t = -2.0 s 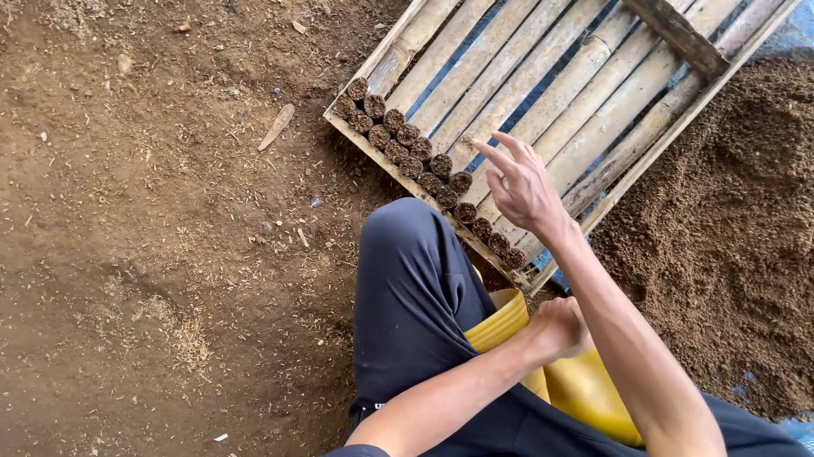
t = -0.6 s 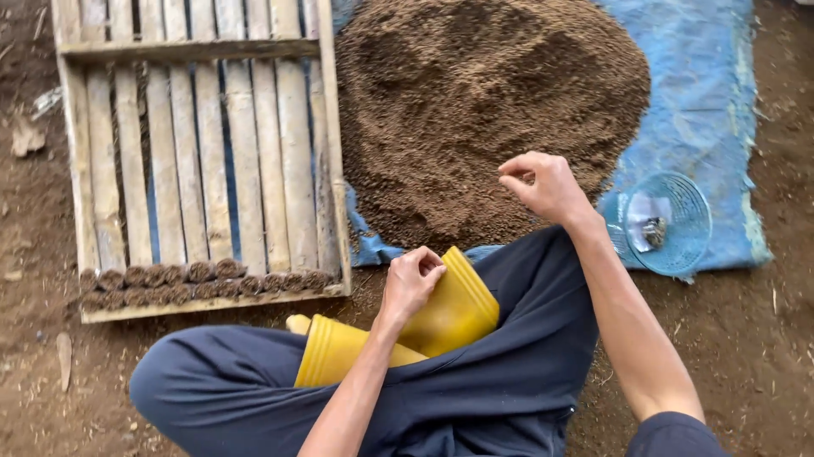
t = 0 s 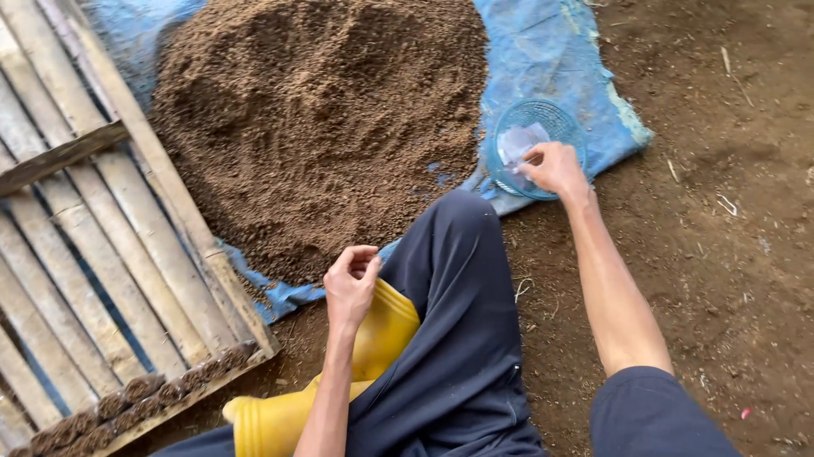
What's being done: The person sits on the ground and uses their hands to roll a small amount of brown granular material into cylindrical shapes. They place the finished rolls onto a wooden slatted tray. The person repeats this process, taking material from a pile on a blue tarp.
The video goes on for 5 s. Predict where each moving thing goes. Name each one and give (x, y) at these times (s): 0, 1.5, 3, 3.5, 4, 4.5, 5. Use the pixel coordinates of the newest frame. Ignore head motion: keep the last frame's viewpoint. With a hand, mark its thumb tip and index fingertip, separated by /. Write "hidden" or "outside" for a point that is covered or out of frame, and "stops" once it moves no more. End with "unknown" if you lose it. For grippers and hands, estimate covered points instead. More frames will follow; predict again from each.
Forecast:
small clear plastic seedling bag: hidden (531, 149) (526, 158) (380, 219) (295, 319) (298, 312) (300, 304)
left hand: (379, 261)/(376, 249) (535, 139)/(533, 145) (531, 161)/(518, 150) (383, 216)/(388, 227) (295, 316)/(300, 324) (295, 311)/(297, 317) (288, 307)/(293, 303)
right hand: (521, 167)/(523, 159) (534, 156)/(537, 147) (552, 144)/(533, 149) (386, 224)/(387, 207) (307, 315)/(293, 301) (309, 308)/(292, 296) (302, 297)/(303, 283)

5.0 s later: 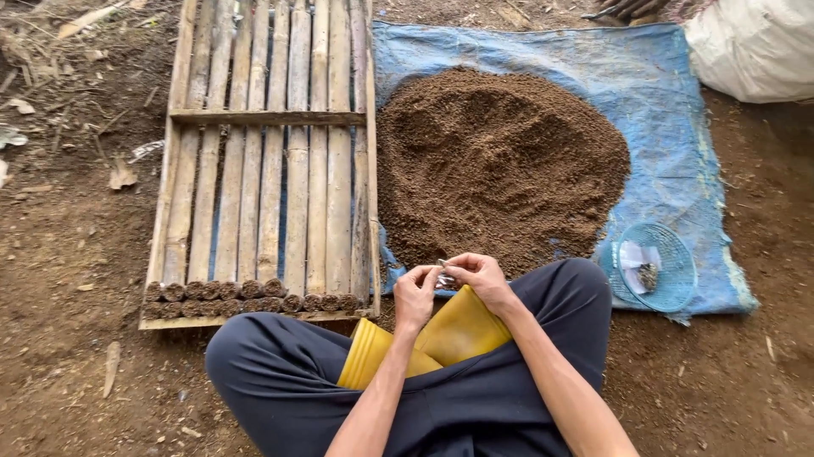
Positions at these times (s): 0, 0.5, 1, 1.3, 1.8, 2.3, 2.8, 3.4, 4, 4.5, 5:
left hand: (440, 268)/(442, 268) (438, 263)/(439, 269) (445, 265)/(440, 265) (445, 272)/(442, 267) (437, 270)/(434, 268) (430, 271)/(430, 270) (441, 274)/(439, 272) (434, 275)/(433, 280) stops

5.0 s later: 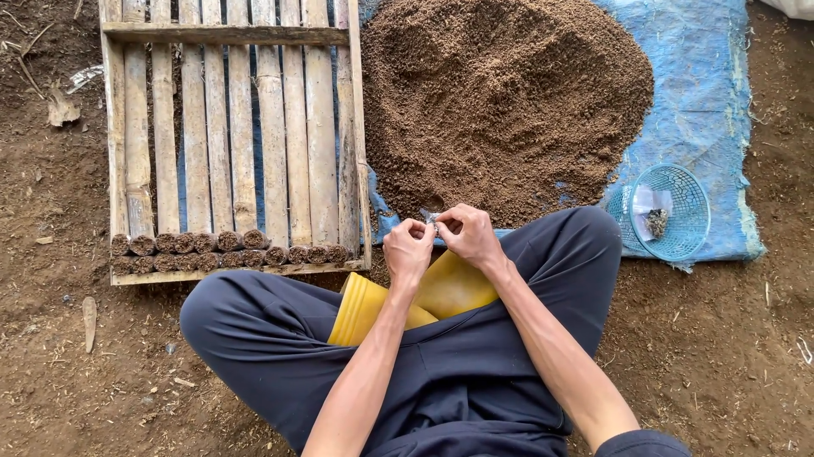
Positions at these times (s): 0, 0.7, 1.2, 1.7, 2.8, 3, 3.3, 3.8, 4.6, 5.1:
small clear plastic seedling bag: (429, 218) (405, 207) (409, 191) (421, 191) (416, 197) (412, 194) (419, 202) (418, 208) (429, 203) (428, 200)
left hand: (433, 229)/(431, 235) (401, 211)/(409, 216) (411, 194)/(412, 198) (419, 196)/(420, 203) (416, 203)/(412, 208) (419, 190)/(407, 187) (416, 202)/(414, 202) (407, 215)/(408, 208) (424, 204)/(426, 203) (423, 200)/(426, 199)
right hand: (440, 226)/(437, 220) (407, 178)/(421, 156) (426, 169)/(432, 174) (471, 140)/(461, 155) (453, 143)/(448, 169) (454, 144)/(450, 170) (464, 146)/(458, 172) (462, 147)/(457, 172) (470, 146)/(459, 164) (464, 153)/(457, 175)

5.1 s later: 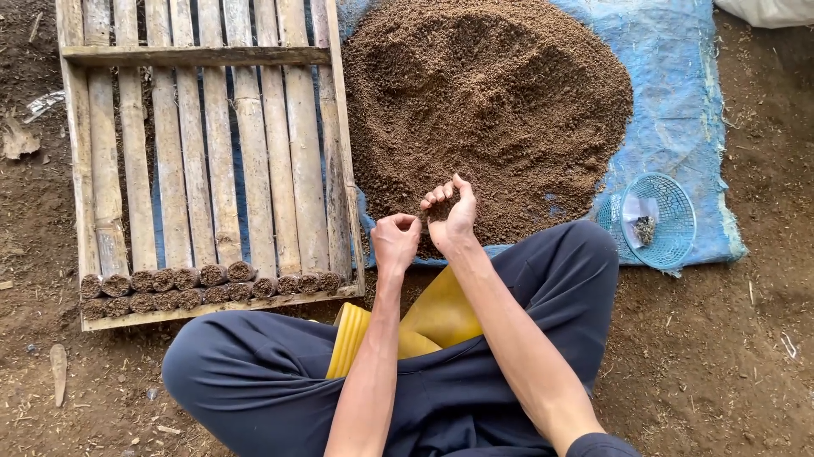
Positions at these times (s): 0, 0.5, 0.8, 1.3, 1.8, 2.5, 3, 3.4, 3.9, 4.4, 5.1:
left hand: (417, 223)/(419, 221) (418, 224)/(421, 221) (417, 223)/(418, 223) (416, 223)/(417, 222) (415, 224)/(417, 223) (412, 226)/(413, 224) (413, 227)/(414, 223) (412, 224)/(412, 223) (420, 233)/(419, 242) (418, 239)/(420, 243) (421, 246)/(419, 252)
right hand: (457, 175)/(451, 197) (458, 176)/(450, 200) (459, 177)/(450, 201) (461, 177)/(445, 196) (452, 175)/(442, 187) (431, 230)/(429, 228) (428, 230)/(429, 216) (427, 224)/(425, 222) (432, 223)/(429, 217) (423, 230)/(425, 221) (433, 230)/(432, 227)

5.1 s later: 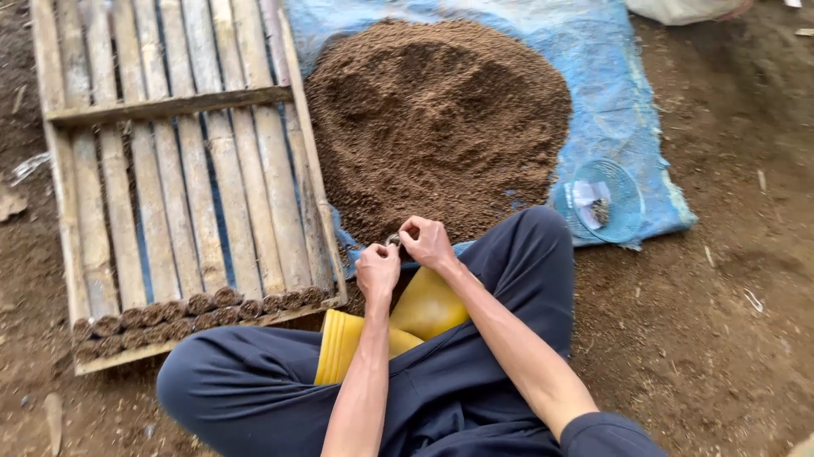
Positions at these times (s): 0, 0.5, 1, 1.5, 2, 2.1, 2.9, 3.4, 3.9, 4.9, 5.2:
left hand: (392, 248)/(391, 255) (388, 251)/(390, 256) (387, 250)/(388, 255) (383, 246)/(377, 243) (383, 240)/(385, 240) (384, 239)/(385, 238) (380, 238)/(378, 231) (386, 243)/(379, 232) (386, 244)/(379, 232) (384, 244)/(376, 232) (383, 243)/(380, 237)
right hand: (401, 233)/(400, 231) (395, 199)/(405, 182) (395, 186)/(395, 196) (423, 176)/(414, 184) (413, 181)/(405, 188) (410, 182)/(406, 196) (411, 189)/(406, 216) (411, 191)/(402, 217) (392, 207)/(393, 211) (394, 237)/(394, 229) (395, 235)/(391, 228)

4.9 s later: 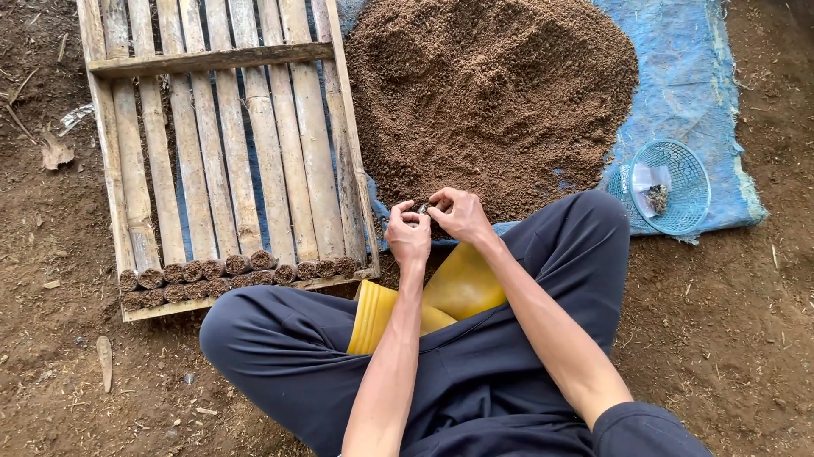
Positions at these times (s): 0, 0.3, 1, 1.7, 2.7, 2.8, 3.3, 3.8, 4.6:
left hand: (420, 218)/(412, 205) (418, 217)/(416, 211) (416, 210)/(415, 207) (418, 213)/(412, 209) (422, 218)/(424, 226) (422, 218)/(424, 225) (425, 221)/(427, 226) (428, 224)/(426, 229) (420, 219)/(418, 216)

